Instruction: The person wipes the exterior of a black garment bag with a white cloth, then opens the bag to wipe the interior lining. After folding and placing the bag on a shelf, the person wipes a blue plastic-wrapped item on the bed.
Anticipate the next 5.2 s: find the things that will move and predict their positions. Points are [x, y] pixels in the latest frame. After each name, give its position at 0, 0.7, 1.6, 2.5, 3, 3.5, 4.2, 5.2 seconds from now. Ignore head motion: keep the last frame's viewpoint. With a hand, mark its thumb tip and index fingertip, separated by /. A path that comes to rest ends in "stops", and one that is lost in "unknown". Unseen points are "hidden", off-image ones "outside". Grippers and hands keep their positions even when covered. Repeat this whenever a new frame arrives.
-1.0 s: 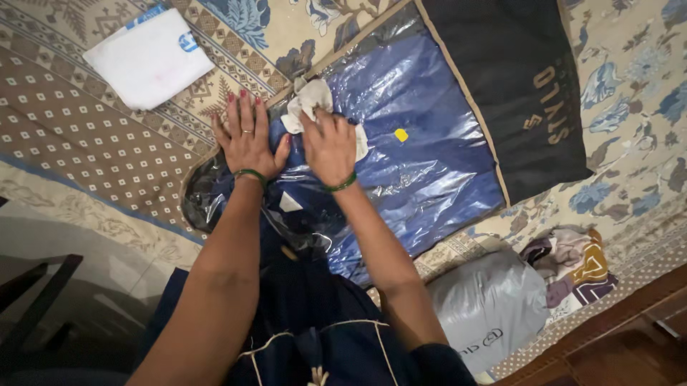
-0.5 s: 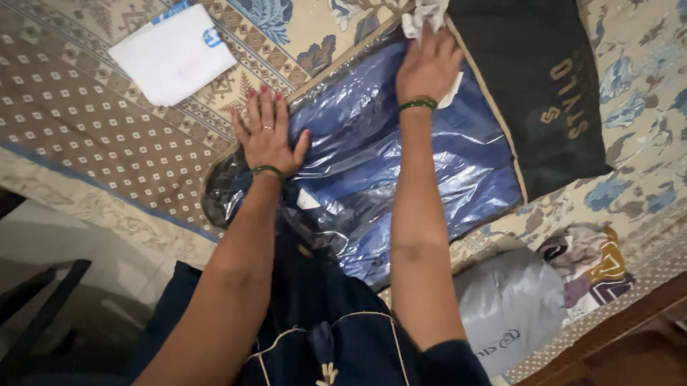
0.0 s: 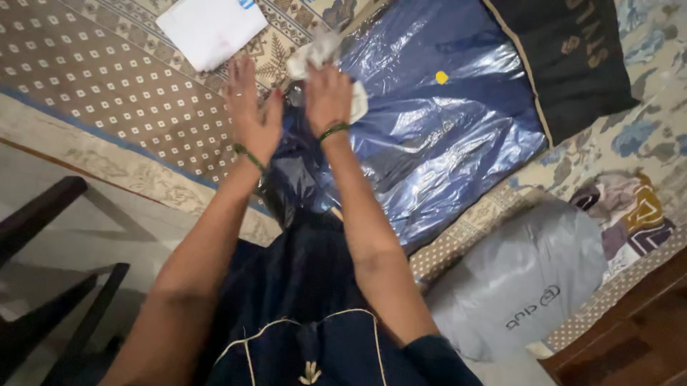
crumpled white wiping cloth: [324, 66] [389, 87] [474, 59] [403, 60] [468, 112] [519, 152] [482, 176] [468, 164]
left hand: [273, 91]/[249, 60] [358, 106]/[359, 76] [363, 113]/[355, 77] [360, 115]/[351, 82] [361, 114]/[352, 77] [366, 111]/[360, 73] [373, 110]/[366, 70] [416, 159]/[423, 130]
right hand: [309, 83]/[309, 63] [384, 114]/[404, 92] [467, 54]/[474, 41] [388, 79]/[391, 52] unknown

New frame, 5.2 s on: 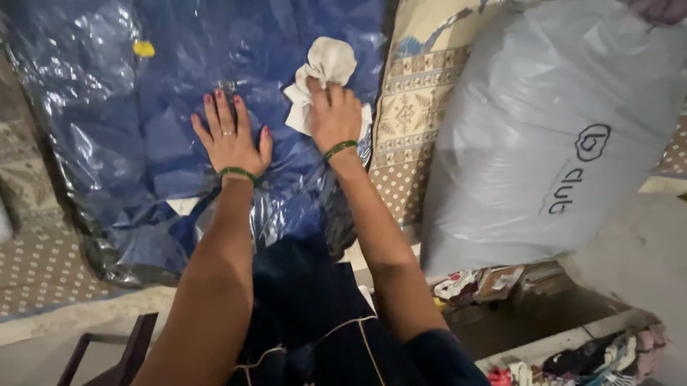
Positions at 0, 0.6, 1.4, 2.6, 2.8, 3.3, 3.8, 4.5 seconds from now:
crumpled white wiping cloth: [324, 84] [373, 34] [372, 45] [261, 135] [206, 119] outside [291, 112] [336, 147]
left hand: [266, 129]/[238, 97] [266, 128]/[238, 96] [267, 127]/[239, 95] [240, 169]/[172, 143] [238, 166]/[177, 140] [247, 165]/[186, 141] [246, 166]/[183, 142] [238, 166]/[176, 137]
right hand: [320, 97]/[321, 69] [364, 51]/[380, 31] [365, 66]/[383, 41] [268, 149]/[268, 128] [216, 154]/[207, 128] [253, 3]/outside [302, 123]/[285, 106] [340, 163]/[336, 150]

